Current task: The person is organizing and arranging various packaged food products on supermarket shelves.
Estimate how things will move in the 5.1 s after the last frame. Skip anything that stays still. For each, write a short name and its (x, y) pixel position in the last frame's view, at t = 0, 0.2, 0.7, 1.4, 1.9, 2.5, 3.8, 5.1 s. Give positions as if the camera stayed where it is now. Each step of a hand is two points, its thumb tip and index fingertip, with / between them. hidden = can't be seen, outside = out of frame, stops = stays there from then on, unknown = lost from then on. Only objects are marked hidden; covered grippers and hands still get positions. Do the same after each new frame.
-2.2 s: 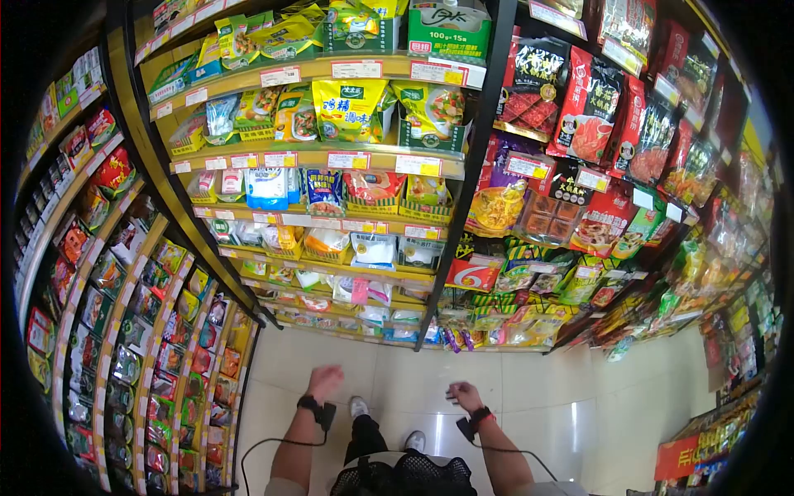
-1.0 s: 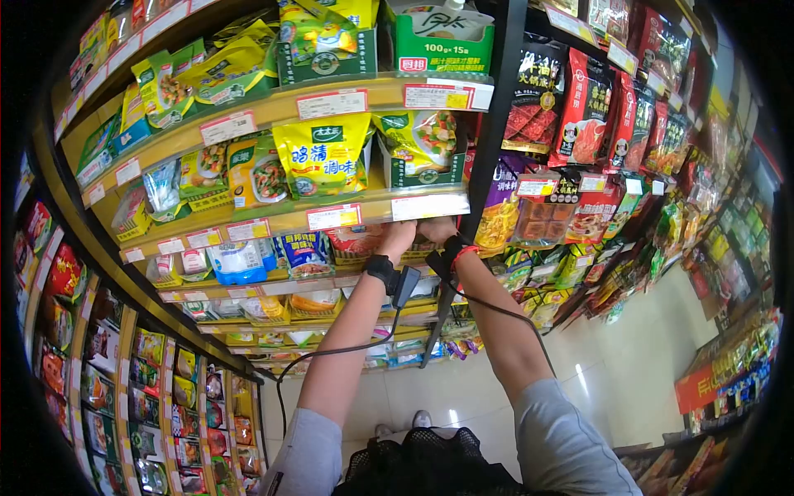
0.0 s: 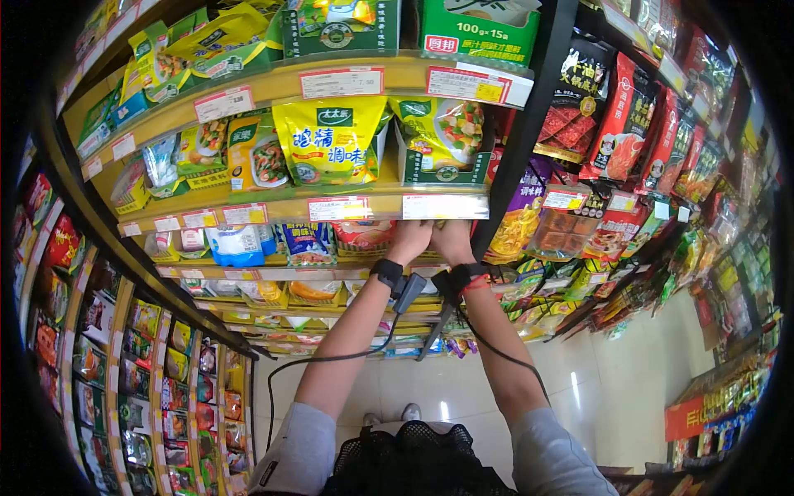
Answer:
red seasoning packet: (363, 234) (363, 234) (368, 230) (370, 232) (417, 259) (440, 225) (433, 230) (433, 230)
blue seasoning packet: (309, 242) (309, 242) (309, 242) (309, 242) (309, 242) (309, 242) (309, 242) (283, 296)
left hand: (432, 212)/(429, 199) (412, 239)/(418, 227) (357, 236)/(349, 221) (352, 239)/(343, 245) (395, 256)/(385, 261) (421, 223)/(414, 224) (317, 312)/(316, 307) (259, 321)/(241, 291)
right hand: (430, 215)/(434, 195) (424, 231)/(436, 207) (388, 234)/(396, 217) (402, 238)/(402, 233) (416, 269)/(420, 256) (444, 230)/(442, 220) (368, 310)/(369, 296) (284, 307)/(291, 297)

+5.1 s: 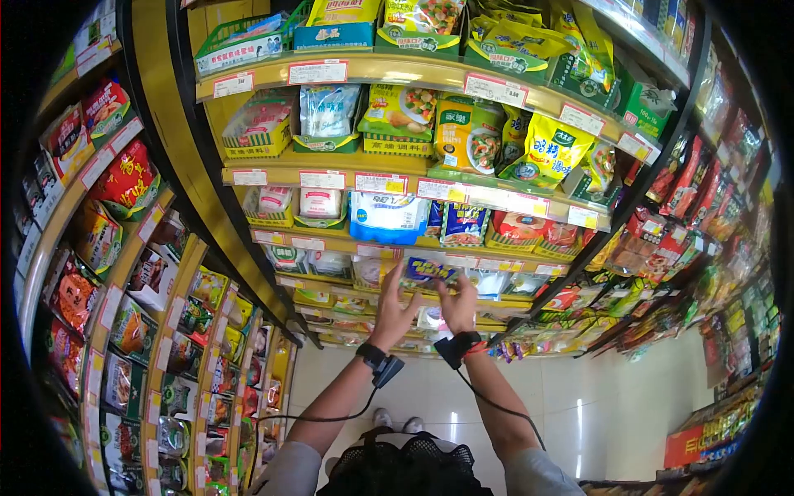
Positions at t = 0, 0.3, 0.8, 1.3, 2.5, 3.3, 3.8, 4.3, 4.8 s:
blue seasoning packet: (431, 273) (366, 281) (314, 202) (317, 199) (327, 201) stops
left hand: (412, 295)/(395, 263) (350, 299)/(336, 270) (301, 222)/(295, 200) (309, 208)/(306, 190) (297, 409)/(302, 406) (355, 422)/(356, 421) (427, 358)/(427, 357) (555, 240)/(553, 226) (558, 219)/(552, 213)
right hand: (435, 283)/(443, 274) (375, 282)/(381, 277) (325, 202)/(332, 199) (326, 195)/(337, 184) (435, 468)/(431, 468) (476, 486)/(473, 486) (514, 419)/(511, 417) (579, 256)/(582, 247) (565, 225)/(575, 214)

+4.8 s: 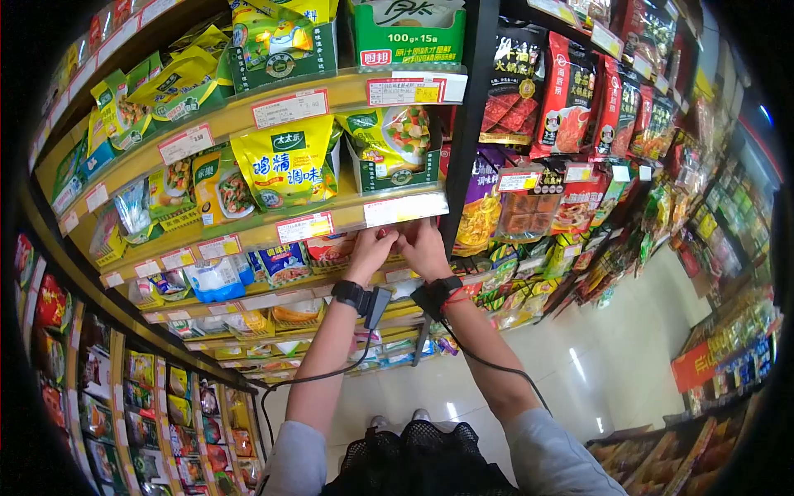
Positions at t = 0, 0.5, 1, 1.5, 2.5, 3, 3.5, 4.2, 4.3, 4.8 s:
red seasoning packet: (399, 232) (410, 238) (414, 246) (384, 281) (334, 250) stops
left hand: (394, 229)/(392, 221) (398, 234)/(397, 223) (396, 257)/(394, 238) (368, 305)/(364, 284) (322, 264)/(313, 243) (322, 247)/(309, 238) (324, 253)/(312, 244) (320, 254)/(308, 249) stops
right hand: (404, 233)/(416, 215) (411, 241)/(427, 215) (426, 258)/(442, 230) (391, 303)/(404, 268) (352, 245)/(353, 238) (352, 234)/(354, 224) (350, 251)/(352, 229) (349, 249)/(351, 228) (350, 250)/(353, 225) (351, 254)/(356, 233)

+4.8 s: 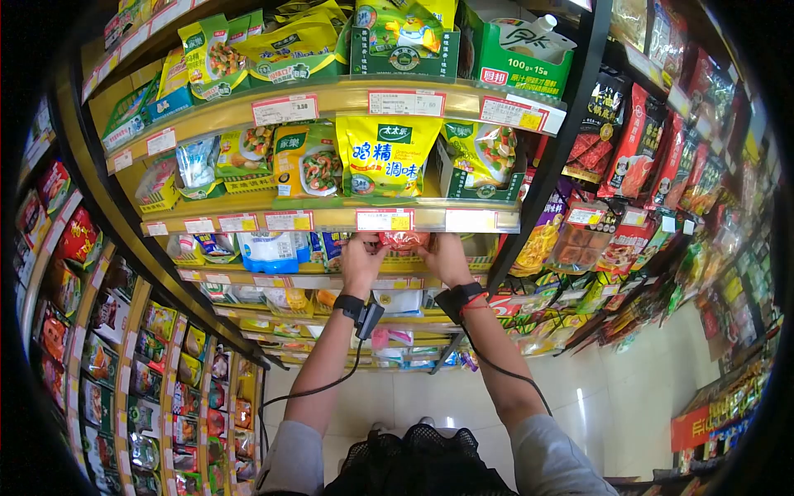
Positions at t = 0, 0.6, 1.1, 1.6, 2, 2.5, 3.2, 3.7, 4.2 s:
blue seasoning packet: (218, 246) (218, 246) (218, 246) (218, 246) (218, 246) (218, 246) (217, 235) (218, 236) (224, 287)
left hand: (388, 244)/(377, 236) (384, 253)/(367, 234) (351, 315)/(345, 307) (311, 492)/(316, 487) (295, 474)/(298, 472) (249, 395)/(250, 390) (199, 244)/(200, 233) (190, 255)/(191, 243) (196, 298)/(194, 283)
right hand: (417, 245)/(424, 226) (427, 253)/(443, 234) (441, 329)/(443, 325) (463, 471)/(457, 473) (440, 463)/(438, 463) (343, 430)/(346, 429) (217, 254)/(226, 231) (226, 245)/(229, 249) (227, 289)/(233, 292)

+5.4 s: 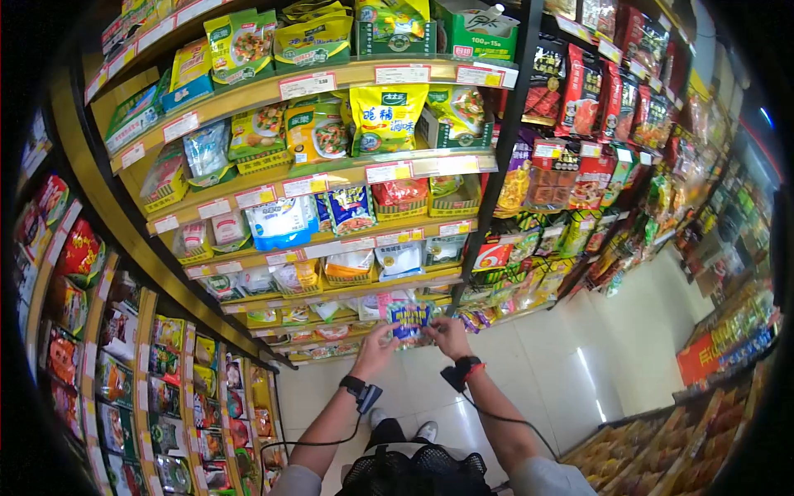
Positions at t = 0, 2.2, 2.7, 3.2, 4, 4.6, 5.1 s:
blue seasoning packet: (409, 322) (349, 206) (349, 206) (349, 206) hidden hidden hidden

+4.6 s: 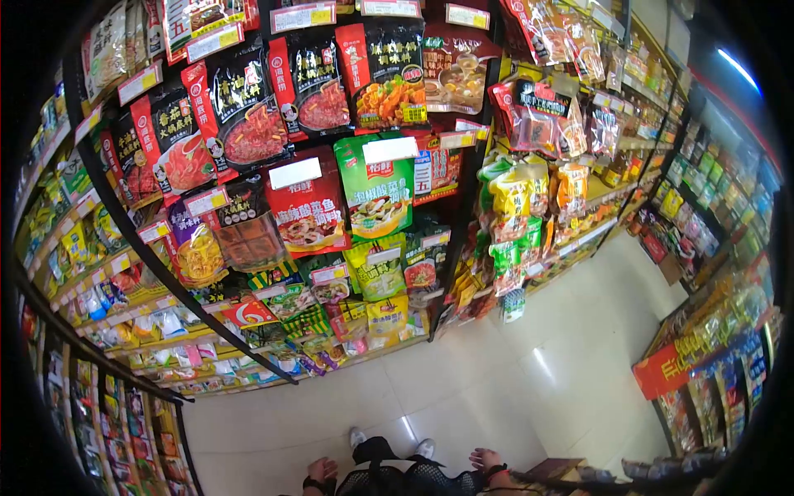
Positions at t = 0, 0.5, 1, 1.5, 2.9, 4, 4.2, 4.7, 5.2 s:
clear hot pot base packet with black and red label: (604, 129) (604, 129) (604, 129) (604, 129) (604, 129) (602, 130) (607, 133) (612, 157) (588, 180)
left hand: (324, 454)/(327, 455) (346, 447)/(349, 446) (377, 387)/(379, 386) unknown
right hand: (479, 445)/(475, 445) (488, 433)/(486, 433) (515, 414)/(511, 414) unknown

